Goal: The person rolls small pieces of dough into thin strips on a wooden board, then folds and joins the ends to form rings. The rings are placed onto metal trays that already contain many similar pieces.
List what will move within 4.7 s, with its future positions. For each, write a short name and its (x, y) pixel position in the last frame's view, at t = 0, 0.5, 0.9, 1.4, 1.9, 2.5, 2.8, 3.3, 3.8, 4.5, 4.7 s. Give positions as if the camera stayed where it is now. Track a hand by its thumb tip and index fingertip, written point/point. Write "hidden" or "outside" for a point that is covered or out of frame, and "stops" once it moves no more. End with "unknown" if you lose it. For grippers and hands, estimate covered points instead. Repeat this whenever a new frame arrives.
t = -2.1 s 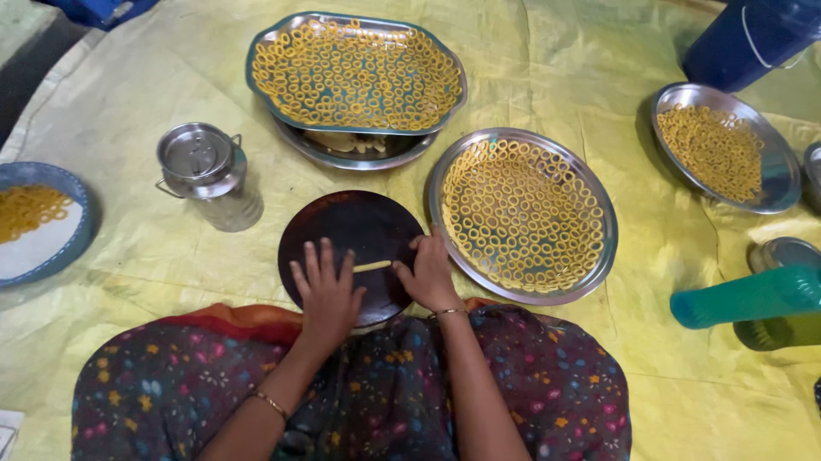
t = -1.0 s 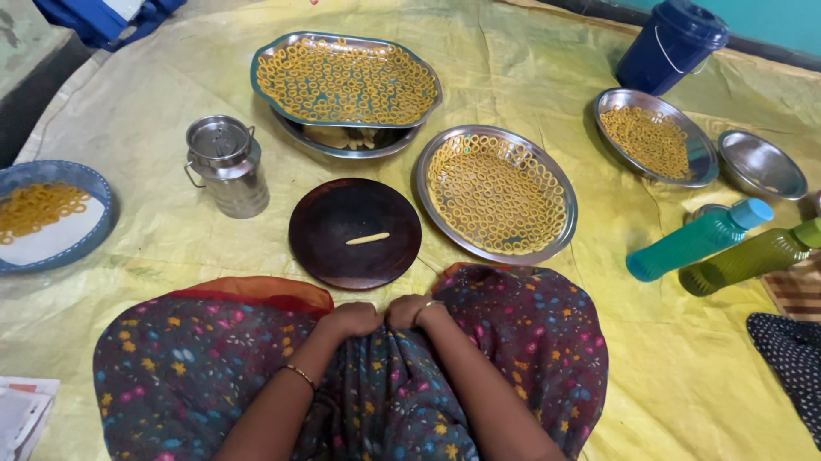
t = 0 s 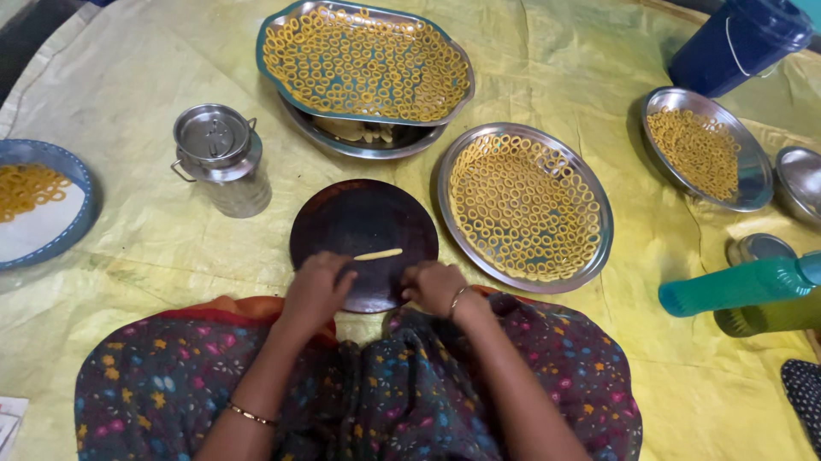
long yellow dough strip: (377, 255) (377, 255) (379, 261) (382, 269) (384, 277) (408, 258) (385, 244) (386, 248) (376, 259) (362, 276) (362, 266)
left hand: (351, 274)/(346, 259) (365, 216)/(336, 183) (423, 244)/(407, 208) (424, 239)/(408, 201) (438, 299)/(427, 248) (408, 258)/(404, 252) (368, 238)/(363, 232) (402, 218)/(386, 184) (415, 290)/(412, 246) (425, 300)/(416, 252) (425, 266)/(410, 223)
right hand: (406, 295)/(408, 286) (449, 239)/(454, 230) (440, 231)/(448, 221) (433, 233)/(438, 222) (426, 243)/(432, 233) (432, 254)/(439, 245) (432, 251)/(439, 241) (431, 246)/(437, 236) stops

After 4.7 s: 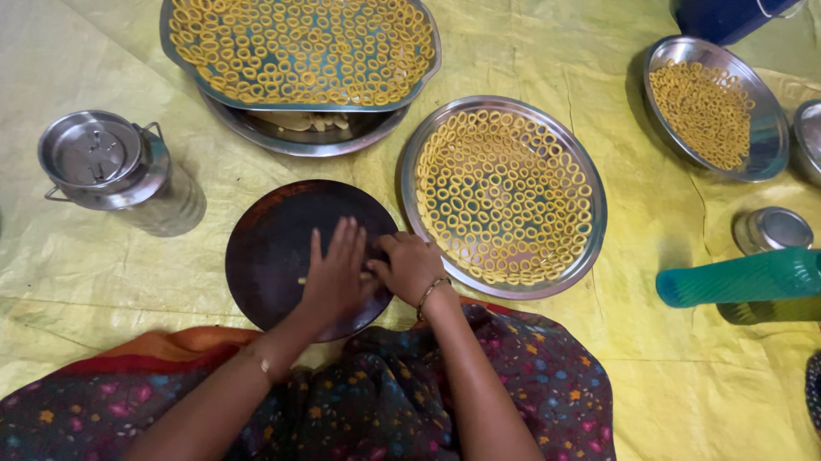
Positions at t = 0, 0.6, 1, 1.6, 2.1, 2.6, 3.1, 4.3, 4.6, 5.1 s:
long yellow dough strip: (305, 280) (322, 298) (311, 262) (329, 291) (305, 272) (349, 268) (350, 292) (335, 297) (331, 245) (328, 303)
left hand: (378, 278)/(357, 228) (396, 325)/(383, 271) (385, 232)/(357, 186) (408, 313)/(397, 260) (383, 262)/(365, 215) (372, 242)/(346, 199) (362, 305)/(352, 251) (340, 325)/(325, 267) (335, 210)/(301, 173) (334, 349)/(328, 287)
right hand: (371, 262)/(379, 246) (376, 258)/(384, 243) (378, 254)/(385, 245) (382, 247)/(390, 235) (382, 248)/(392, 235) (377, 255)/(385, 242) (372, 257)/(381, 243) stops

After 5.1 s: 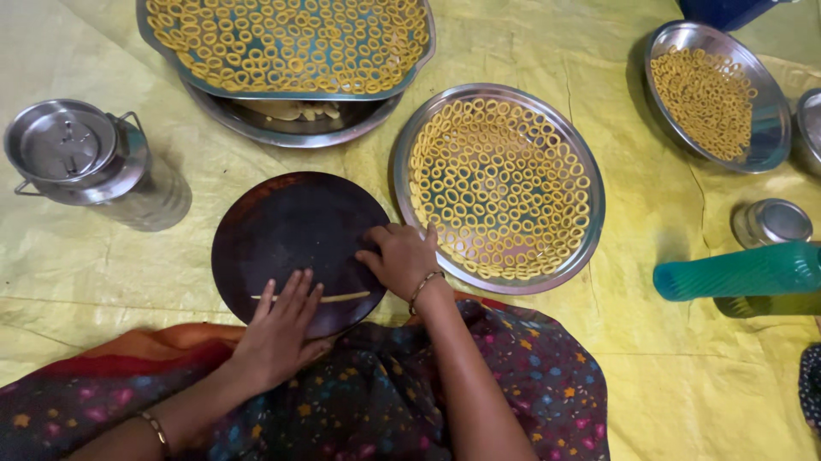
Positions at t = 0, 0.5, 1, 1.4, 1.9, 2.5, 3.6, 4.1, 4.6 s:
long yellow dough strip: (321, 298) (305, 301) (298, 291) (293, 299) (300, 301) (331, 253) (302, 267) (317, 268) (328, 266)
short yellow dough piece: hidden hidden hidden hidden hidden (226, 262) (71, 153) stops
left hand: (327, 345)/(320, 283) (277, 302)/(276, 294) (290, 287)/(289, 275) (287, 284)/(296, 282) (302, 296)/(302, 312) (196, 241)/(213, 240) (280, 276)/(284, 249) (318, 278)/(314, 265) (356, 253)/(342, 210)
right hand: (359, 254)/(370, 239) (353, 257)/(364, 242) (303, 303)/(307, 290) (311, 294)/(310, 285) (304, 312)/(299, 297) (335, 256)/(330, 255) (359, 245)/(364, 232) (353, 246)/(359, 235) (364, 231)/(368, 231)

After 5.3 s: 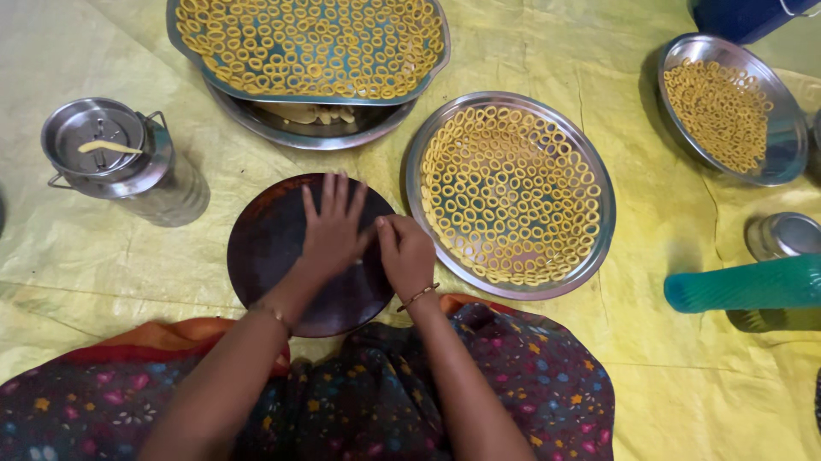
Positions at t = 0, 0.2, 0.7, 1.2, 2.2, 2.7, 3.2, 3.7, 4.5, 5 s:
long yellow dough strip: (357, 261) (352, 253) (311, 283) (316, 270) (317, 295) (355, 245) (346, 262) (355, 244) (340, 239) (334, 275)
left hand: (378, 229)/(362, 183) (375, 220)/(360, 174) (389, 306)/(377, 253) (394, 275)/(385, 229) (390, 328)/(384, 271) (360, 232)/(344, 186) (360, 265)/(347, 212) (362, 272)/(350, 223) (366, 243)/(341, 196) (375, 299)/(355, 248)
right hand: (381, 220)/(384, 222) (386, 217)/(388, 218) (377, 219)/(379, 219) (377, 217)/(379, 218) (374, 221)/(376, 221) (371, 220)/(376, 216) (365, 233)/(372, 220) (368, 230)/(377, 213) stops

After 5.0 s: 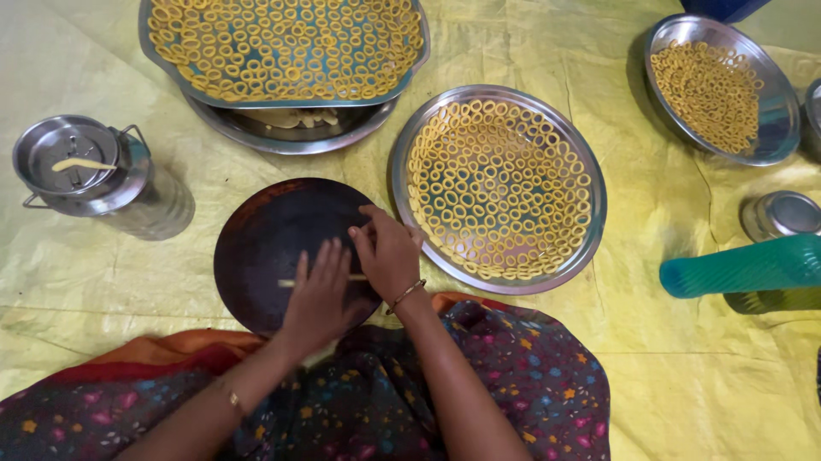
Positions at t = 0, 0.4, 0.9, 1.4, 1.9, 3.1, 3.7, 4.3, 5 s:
long yellow dough strip: (323, 280) (322, 266) (297, 272) (307, 292) (289, 255) (316, 281) (288, 260) (302, 292) (342, 304)
left hand: (367, 302)/(343, 251) (362, 272)/(345, 222) (367, 246)/(352, 205) (389, 307)/(377, 255) (364, 215)/(345, 173) (397, 290)/(400, 245) (368, 217)/(356, 176) (388, 300)/(378, 247) (352, 314)/(338, 261)
right hand: (352, 230)/(362, 210) (353, 229)/(362, 211) (355, 229)/(363, 209) (355, 227)/(363, 207) (365, 219)/(375, 199) (357, 224)/(366, 202) stops

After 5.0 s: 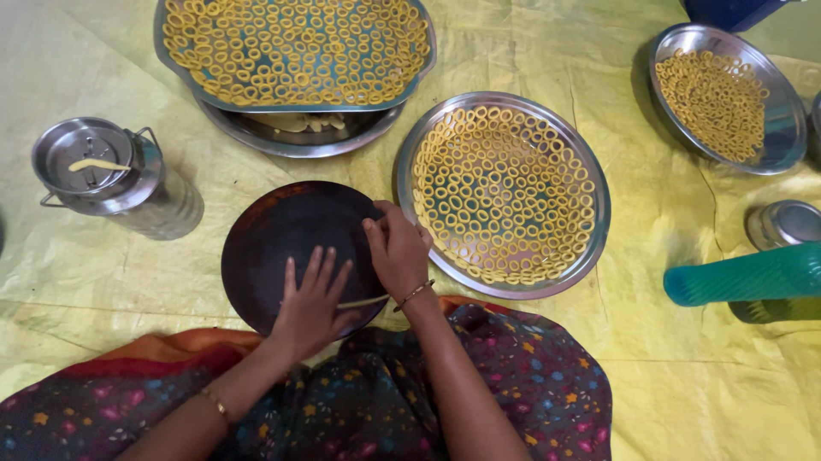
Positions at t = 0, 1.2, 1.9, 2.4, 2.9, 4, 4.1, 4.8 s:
long yellow dough strip: (349, 303) (328, 266) (329, 293) (309, 264) (317, 277) (329, 263) (325, 275) (343, 260)
left hand: (358, 313)/(345, 261) (360, 256)/(342, 207) (373, 307)/(357, 254) (390, 247)/(377, 199) (391, 281)/(382, 233) (380, 241)/(365, 194) (383, 280)/(375, 230) (343, 242)/(328, 196)
right hand: (367, 223)/(376, 205) (367, 222)/(376, 206) (369, 221)/(377, 207) (388, 210)/(395, 199) (380, 212)/(387, 199) (391, 208)/(397, 197) (390, 208)/(395, 198) (385, 213)/(392, 201)

